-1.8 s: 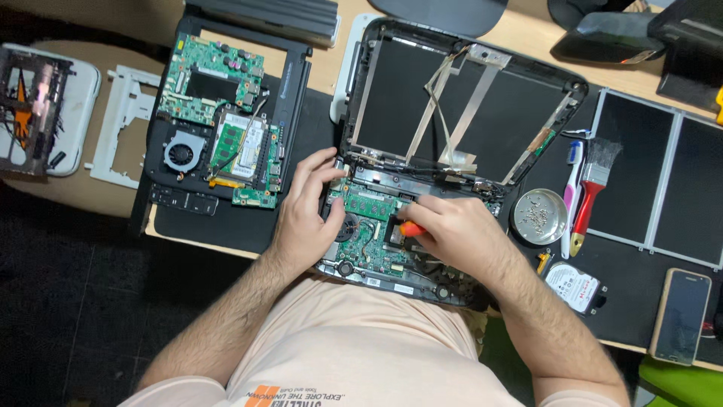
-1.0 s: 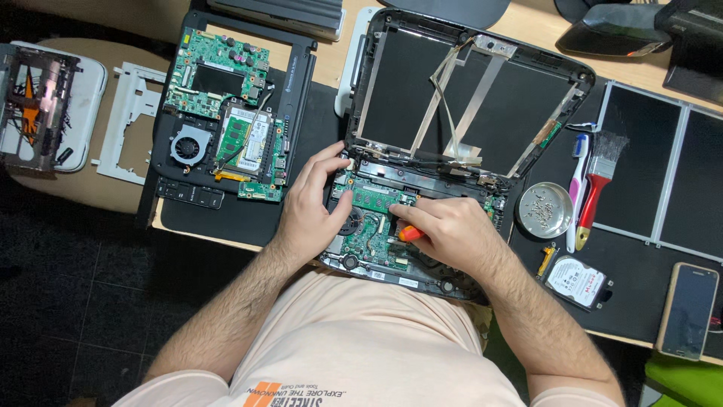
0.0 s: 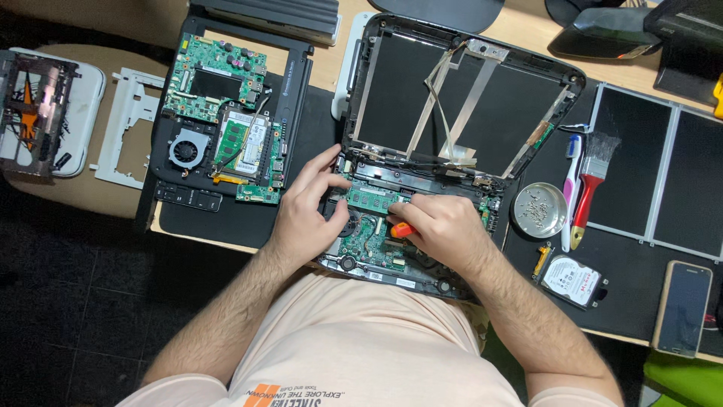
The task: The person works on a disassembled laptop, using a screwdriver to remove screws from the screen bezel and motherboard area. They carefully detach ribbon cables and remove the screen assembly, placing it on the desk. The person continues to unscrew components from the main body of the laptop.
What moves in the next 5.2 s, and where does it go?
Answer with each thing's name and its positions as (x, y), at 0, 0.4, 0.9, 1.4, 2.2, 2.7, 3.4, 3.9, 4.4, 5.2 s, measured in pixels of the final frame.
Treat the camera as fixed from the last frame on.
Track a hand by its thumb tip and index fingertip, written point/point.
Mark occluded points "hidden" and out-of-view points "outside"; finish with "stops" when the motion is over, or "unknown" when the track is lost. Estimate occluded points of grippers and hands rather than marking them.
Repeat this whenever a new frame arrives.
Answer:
orange-handled screwdriver: (402, 230) (402, 228) (403, 230) (411, 242) (583, 306) (580, 306) (573, 297) (534, 276) (486, 248) (452, 233)
green RAM stick: (371, 200) (372, 201) (372, 205) (377, 219) (573, 279) (577, 282) (570, 284) stops
left hand: (342, 200)/(349, 186) (351, 206)/(348, 196) (349, 208)/(346, 203) (356, 224)/(350, 223) (438, 276)/(442, 266) (434, 263)/(434, 260) (407, 245)/(401, 250) (351, 210)/(340, 223) (367, 220)/(369, 222) (407, 253)/(404, 235)
right hand: (395, 228)/(395, 210) (392, 227)/(397, 212) (392, 231)/(396, 215) (393, 232)/(397, 223) (551, 292)/(560, 274) (573, 301)/(562, 281) (570, 300)/(559, 281) (511, 271)/(495, 260) (475, 247)/(451, 249) (433, 230)/(455, 217)

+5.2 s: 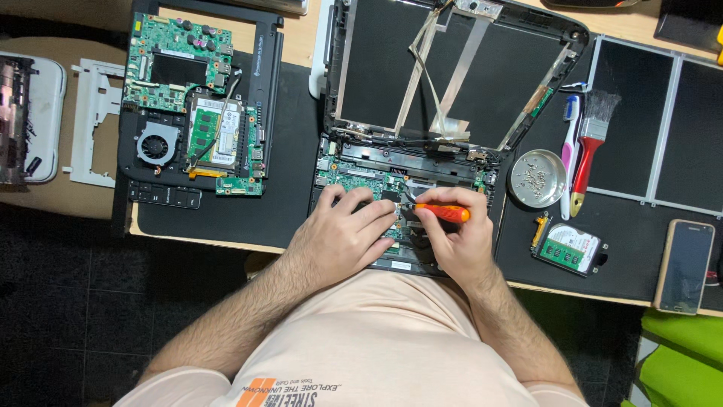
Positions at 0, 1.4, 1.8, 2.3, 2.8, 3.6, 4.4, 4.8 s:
orange-handled screwdriver: (441, 211) (403, 218) (401, 218) (403, 218) (434, 190) (429, 194) (425, 206) (424, 211)
right hand: (421, 210)/(443, 194) (414, 218)/(415, 206) (408, 219)/(412, 208) (403, 220)/(412, 208) (424, 200)/(425, 186) (414, 196)/(416, 189) (414, 214)/(434, 202) (417, 218)/(414, 214)

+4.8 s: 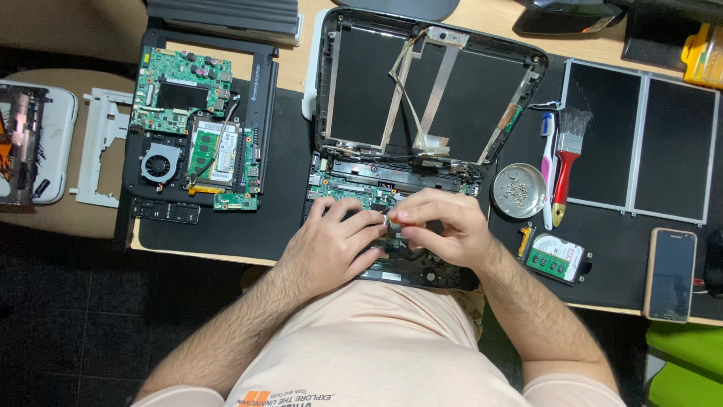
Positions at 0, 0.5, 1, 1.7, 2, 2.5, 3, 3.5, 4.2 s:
orange-handled screwdriver: (404, 219) (412, 217) (414, 216) (412, 214) (408, 211) (413, 211) (416, 197) (423, 192) (571, 201)
right hand: (399, 226)/(395, 222) (413, 222)/(408, 206) (412, 218)/(404, 208) (419, 214)/(401, 201) (421, 202)/(392, 206) (402, 225)/(398, 199) (410, 202)/(405, 190) (425, 191)/(413, 182) (528, 201)/(541, 189)

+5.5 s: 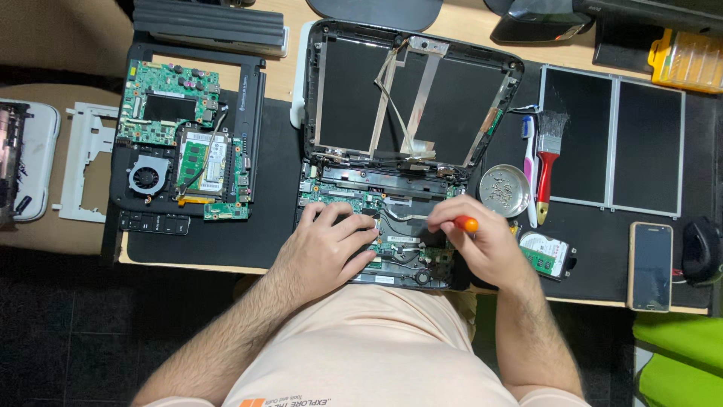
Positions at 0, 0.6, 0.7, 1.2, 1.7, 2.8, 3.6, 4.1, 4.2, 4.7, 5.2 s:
orange-handled screwdriver: (464, 224) (395, 248) (394, 245) (393, 242) (394, 238) (397, 238) (398, 236) (398, 242) (398, 246) (401, 249) (401, 239)
right hand: (442, 221)/(429, 223) (386, 241)/(385, 223) (386, 239)/(386, 220) (386, 242)/(385, 220) (389, 240)/(384, 219) (390, 239)/(382, 218) (390, 239)/(383, 220) (390, 243)/(384, 222) (391, 245)/(382, 223) (389, 246)/(380, 227) (393, 241)/(382, 221)

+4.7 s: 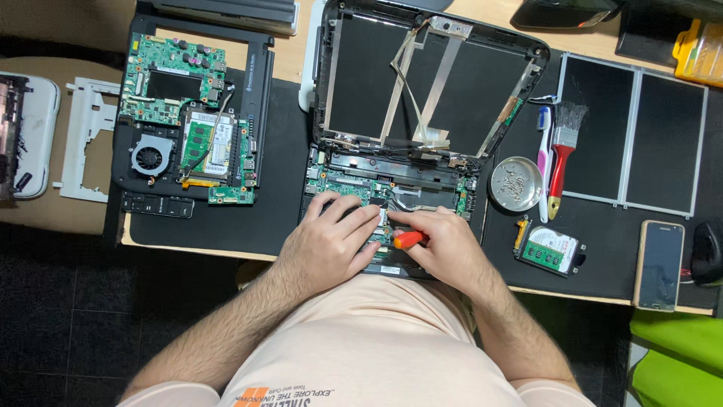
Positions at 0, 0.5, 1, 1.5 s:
orange-handled screwdriver: (409, 240) (409, 230) (414, 230) (413, 219)

